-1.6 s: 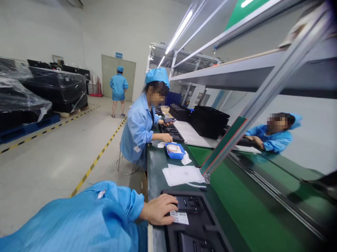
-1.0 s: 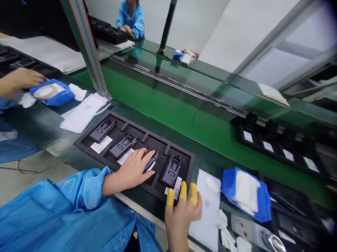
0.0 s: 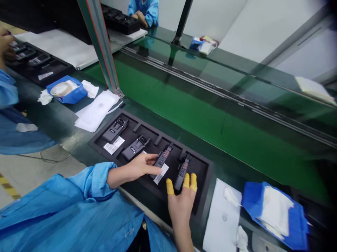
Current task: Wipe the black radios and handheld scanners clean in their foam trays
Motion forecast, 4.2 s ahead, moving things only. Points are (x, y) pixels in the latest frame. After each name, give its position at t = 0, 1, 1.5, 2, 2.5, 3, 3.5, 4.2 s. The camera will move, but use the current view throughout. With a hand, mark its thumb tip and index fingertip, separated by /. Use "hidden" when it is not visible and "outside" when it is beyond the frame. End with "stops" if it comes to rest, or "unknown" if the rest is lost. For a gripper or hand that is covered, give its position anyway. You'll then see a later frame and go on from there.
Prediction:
black handheld radio: (161, 160) (161, 157) (147, 158) (147, 158) (160, 166) (155, 156) (166, 162) (172, 150)
black handheld radio: (182, 173) (181, 171) (188, 174) (196, 178) (194, 187) (193, 183) (194, 185) (198, 163)
left hand: (163, 174)/(164, 159) (162, 174)/(164, 157) (152, 174)/(149, 166) (151, 177)/(153, 150) (160, 170)/(162, 159) (157, 158)/(162, 148) (165, 184)/(164, 146) (179, 145)/(176, 145)

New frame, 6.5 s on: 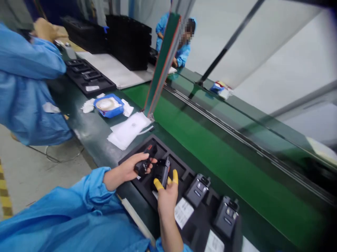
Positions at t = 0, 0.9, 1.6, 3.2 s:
black handheld radio: (145, 161) (166, 175) (152, 166) (158, 149)
black handheld radio: hidden (184, 191) (215, 199) (180, 179)
left hand: (149, 155)/(152, 157) (170, 194)/(171, 163) (159, 158)/(165, 160) (161, 161)/(163, 141)

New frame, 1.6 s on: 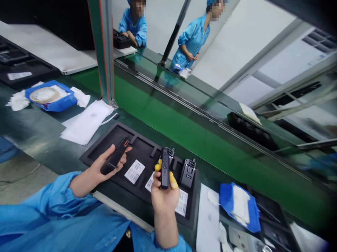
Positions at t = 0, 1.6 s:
black handheld radio: (116, 157) (120, 139)
black handheld radio: (166, 168) (145, 161)
left hand: (120, 148)/(128, 148) (122, 150)/(123, 130)
right hand: (170, 173)/(163, 167) (141, 164)/(150, 153)

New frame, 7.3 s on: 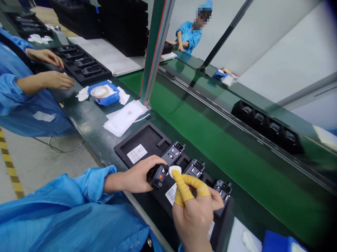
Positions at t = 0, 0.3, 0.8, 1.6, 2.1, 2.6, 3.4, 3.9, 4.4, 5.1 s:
black handheld radio: (157, 176) (157, 179) (158, 180) (160, 176) (160, 179) (161, 179) (162, 167) (159, 130) (155, 133) (155, 133)
black handheld radio: (173, 153) (173, 153) (173, 153) (173, 153) (173, 153) (173, 153) (173, 153) (173, 153) (177, 153) (179, 193)
small white cleaning wipe: (175, 172) (165, 174) (167, 180) (175, 175) (168, 175) (174, 183) (171, 185) (183, 201) (186, 204) (190, 187)
left hand: (157, 184)/(168, 167) (158, 187)/(169, 169) (159, 189)/(170, 171) (162, 183)/(171, 165) (161, 186)/(172, 168) (162, 187)/(172, 169) (159, 173)/(170, 156) (157, 139)/(161, 120) (173, 166)/(177, 139) (171, 198)/(191, 186)
right hand: (185, 188)/(173, 178) (177, 191)/(163, 177) (185, 195)/(170, 185) (181, 191)/(174, 180) (178, 192)/(166, 181) (181, 194)/(174, 185) (181, 196)/(173, 186) (182, 209)/(185, 200) (183, 211)/(191, 210) (200, 209)/(189, 192)

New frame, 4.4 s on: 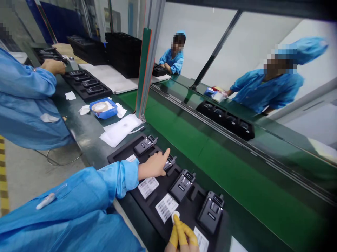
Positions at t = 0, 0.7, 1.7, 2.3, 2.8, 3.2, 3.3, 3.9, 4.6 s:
black handheld radio: (168, 163) (163, 201) (164, 197) (163, 203) (163, 202) (163, 201) (164, 202) (165, 202) (169, 155)
small white cleaning wipe: (175, 216) (172, 194) (177, 202) (168, 200) (171, 194) (175, 195) (177, 196) (183, 200) (190, 224)
left hand: (164, 176)/(168, 150) (156, 206)/(175, 194) (160, 205)/(175, 192) (162, 209)/(177, 196) (162, 210)/(177, 196) (158, 209)/(175, 197) (159, 209)/(176, 196) (162, 210)/(178, 198) (170, 163)/(174, 141)
right hand: (172, 226)/(178, 222) (180, 215)/(171, 198) (187, 224)/(177, 209) (179, 220)/(167, 205) (179, 215)/(171, 204) unknown

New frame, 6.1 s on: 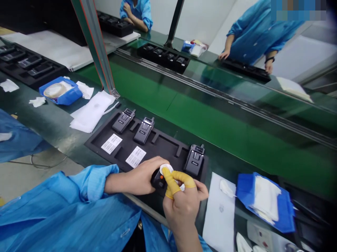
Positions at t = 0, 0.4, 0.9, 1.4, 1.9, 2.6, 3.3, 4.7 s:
black handheld radio: (159, 178) (158, 178) (159, 179) (161, 178) (161, 178) (160, 170) (173, 138) (172, 140)
black handheld radio: (195, 160) (195, 160) (195, 160) (195, 160) (195, 160) (195, 160) (195, 160) (178, 187)
small white cleaning wipe: (166, 169) (169, 177) (166, 173) (176, 175) (166, 179) (170, 181) (199, 193) (188, 179)
left hand: (154, 184)/(170, 171) (152, 185)/(169, 173) (155, 185)/(170, 174) (154, 185)/(171, 173) (154, 185)/(170, 173) (154, 180)/(168, 162) (184, 150)/(186, 130) (175, 199)/(187, 181)
right hand: (174, 186)/(164, 176) (181, 193)/(171, 186) (175, 190)/(165, 181) (182, 192)/(173, 184) (178, 198)/(166, 188) (181, 196)/(173, 187) (200, 196)/(200, 189) (195, 200)/(184, 186)

